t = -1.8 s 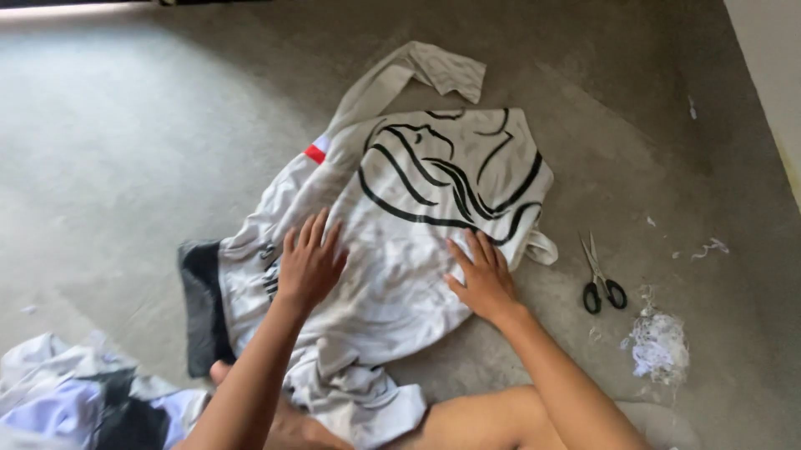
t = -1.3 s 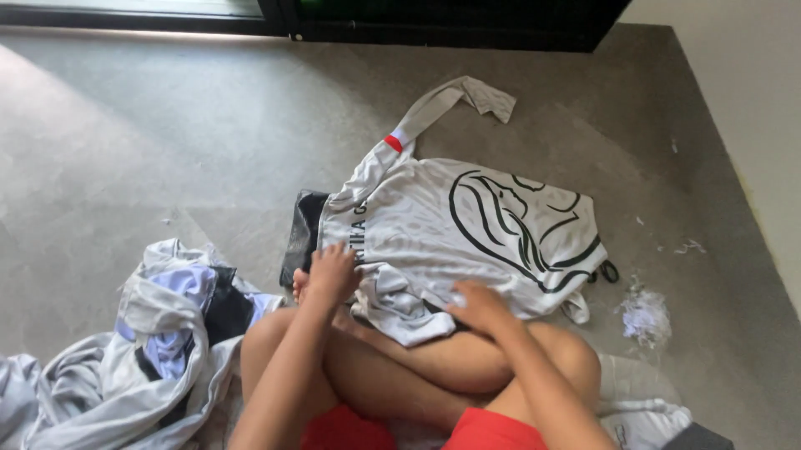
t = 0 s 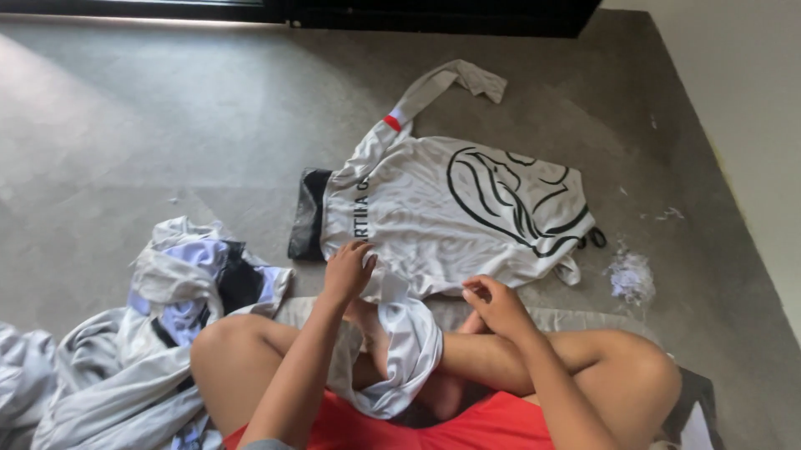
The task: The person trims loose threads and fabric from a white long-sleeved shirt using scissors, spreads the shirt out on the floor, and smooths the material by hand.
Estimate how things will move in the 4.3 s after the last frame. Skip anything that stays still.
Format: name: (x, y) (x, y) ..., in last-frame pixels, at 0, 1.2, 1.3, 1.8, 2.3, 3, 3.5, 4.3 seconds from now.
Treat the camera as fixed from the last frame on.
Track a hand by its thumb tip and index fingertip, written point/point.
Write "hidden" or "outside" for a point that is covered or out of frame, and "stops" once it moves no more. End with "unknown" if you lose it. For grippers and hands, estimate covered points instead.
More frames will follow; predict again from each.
white long-sleeved shirt with black print and red sleeve patch: (438, 215) (439, 146) (436, 150) (434, 149) (430, 155) (434, 149) (438, 153) (451, 147)
left hand: (374, 258)/(374, 246) (390, 147)/(377, 129) (392, 150)/(379, 132) (341, 220)/(322, 216) (358, 231)/(353, 232) (458, 236)/(455, 211) (467, 247)/(461, 222) (558, 198)/(551, 191)
right hand: (466, 294)/(464, 285) (480, 152)/(494, 134) (479, 150)/(494, 137) (380, 279)/(370, 272) (412, 273)/(427, 242) (544, 210)/(555, 206) (556, 200)/(558, 204) (556, 191)/(551, 202)

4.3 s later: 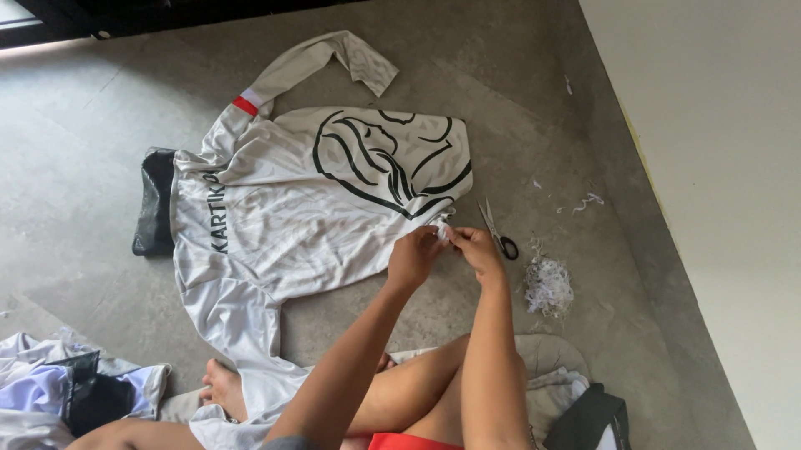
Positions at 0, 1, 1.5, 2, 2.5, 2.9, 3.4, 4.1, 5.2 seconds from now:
white long-sleeved shirt with black print and red sleeve patch: (307, 200) (307, 204) (306, 202) (305, 198) (299, 209) (304, 211) (296, 219) (297, 226) (296, 228)
left hand: (442, 243)/(437, 230) (367, 283)/(359, 257) (307, 293)/(307, 294) (295, 286)/(295, 283) (298, 302)/(280, 289) (235, 327)/(220, 311) (210, 332)/(200, 309) (271, 322)/(262, 310) (269, 324)/(259, 314)
right hand: (445, 226)/(444, 236) (435, 233)/(439, 225) (438, 227)/(453, 219) (449, 230)/(454, 226) (482, 247)/(497, 234) (366, 298)/(360, 290) (383, 288)/(382, 284) (459, 274)/(472, 268) (484, 251)/(487, 250)

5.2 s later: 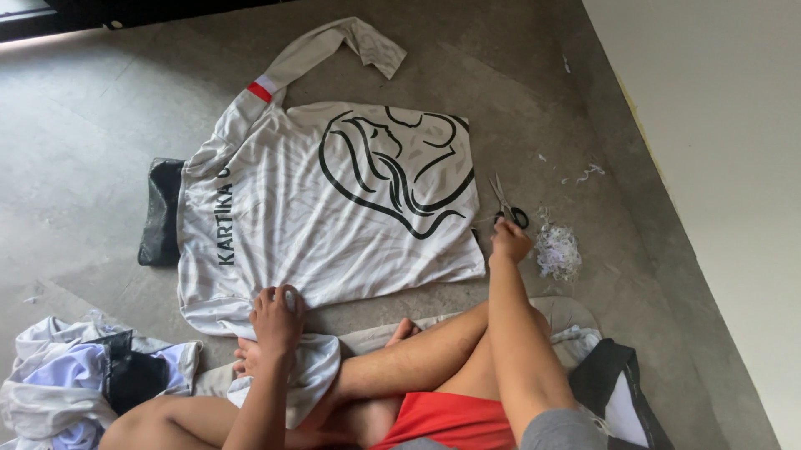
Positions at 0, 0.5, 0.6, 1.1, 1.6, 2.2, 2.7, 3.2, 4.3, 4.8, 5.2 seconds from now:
white long-sleeved shirt with black print and red sleeve patch: (319, 206) (324, 206) (323, 205) (325, 208) (326, 207) (325, 207) (327, 207) (327, 191) (318, 169) (308, 188) (310, 184)
left hand: (298, 299)/(287, 291) (385, 303)/(381, 287) (391, 304)/(385, 293) (388, 300)/(384, 296) (390, 298)/(384, 295) (391, 298)/(384, 295) (332, 248)/(329, 229) (310, 193)/(291, 173) (198, 256)/(200, 264) (275, 270)/(265, 257) (385, 273)/(382, 251)
right hand: (498, 222)/(501, 221) (423, 239)/(427, 221) (412, 246)/(417, 231) (481, 222)/(488, 220) (463, 221)/(476, 215) (472, 220)/(477, 219) (437, 226)/(445, 203) (420, 190)/(434, 162) (292, 316)/(301, 306) (411, 248)/(414, 244) (470, 219)/(481, 215)

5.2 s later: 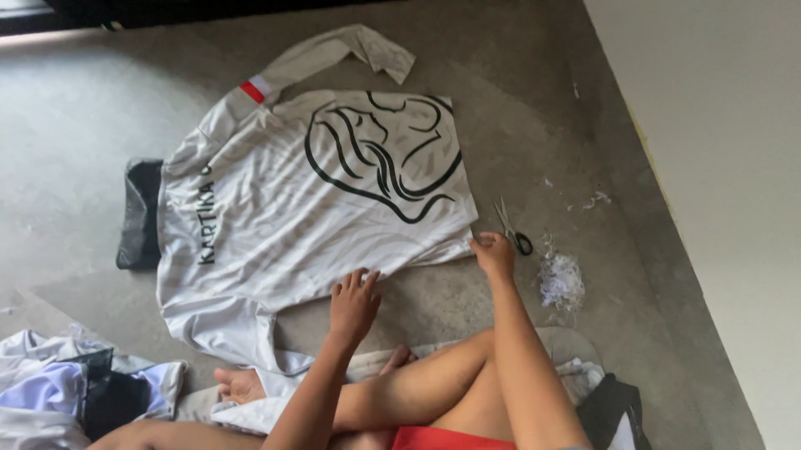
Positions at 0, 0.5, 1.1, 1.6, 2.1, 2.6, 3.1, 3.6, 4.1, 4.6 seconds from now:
white long-sleeved shirt with black print and red sleeve patch: (304, 200) (314, 197) (310, 211) (309, 212) (322, 214) (295, 219) (271, 224) (264, 227) (267, 235) (274, 233)
left hand: (378, 297)/(376, 274) (379, 287)/(376, 273) (350, 299)/(352, 297) (234, 324)/(220, 317) (187, 320)/(187, 326) (168, 327)/(181, 337) (187, 328)/(184, 323) (191, 337)/(182, 327) (214, 341)/(217, 345) (205, 349)/(197, 346)
right hand: (469, 243)/(480, 238) (494, 266)/(493, 258) (461, 261)/(470, 242) (416, 283)/(416, 280) (337, 327)/(339, 316) (258, 362)/(254, 353) (173, 299)/(165, 277) (209, 331)/(211, 309) (256, 395)/(253, 398) (257, 397)/(253, 383)

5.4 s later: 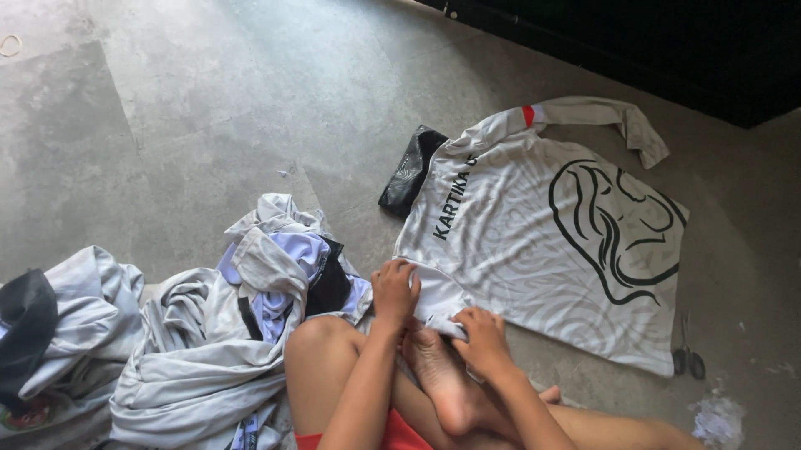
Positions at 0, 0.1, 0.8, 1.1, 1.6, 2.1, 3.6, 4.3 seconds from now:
white long-sleeved shirt with black print and red sleeve patch: (536, 235) (533, 234) (534, 222) (536, 233) (534, 233) (533, 226) (527, 216) (531, 225)
left hand: (416, 276)/(416, 268) (421, 274)/(421, 267) (413, 261)/(407, 258) (404, 262)/(400, 258) (450, 264)/(450, 262) (452, 269)/(442, 255) (451, 268)/(437, 246) (451, 270)/(438, 269)
right hand: (455, 341)/(452, 323) (453, 344)/(447, 327) (485, 274)/(505, 257) (498, 304)/(507, 290) (484, 242)/(495, 242) (489, 201)/(508, 193) (504, 123)/(495, 125) (579, 228)/(560, 214)

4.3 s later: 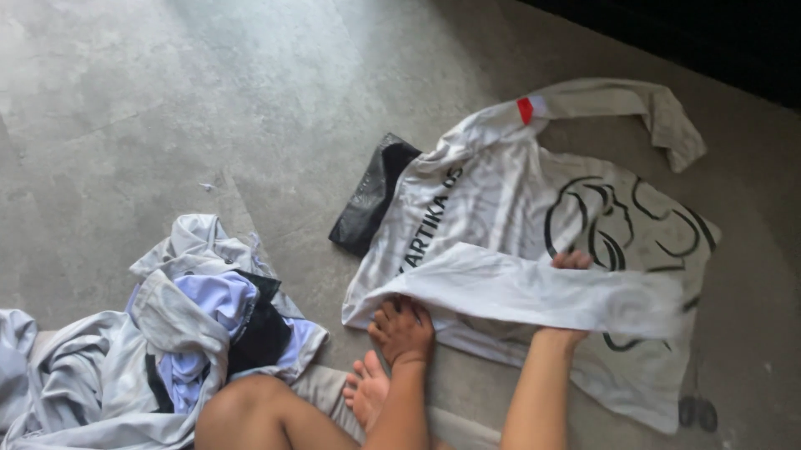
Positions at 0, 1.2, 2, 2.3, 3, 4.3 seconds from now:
white long-sleeved shirt with black print and red sleeve patch: (519, 256) (550, 282) (556, 284) (536, 279) (535, 286) (539, 291)
left hand: (419, 308)/(405, 304) (448, 335)/(459, 316) (469, 356)/(483, 347) (464, 361)/(465, 355) (455, 344)/(457, 335) (475, 380)/(481, 364)
right hand: (580, 266)/(558, 241) (611, 346)/(603, 337) (621, 416)/(622, 395) (601, 410)/(597, 402) (628, 388)/(629, 384) (603, 430)/(603, 419)

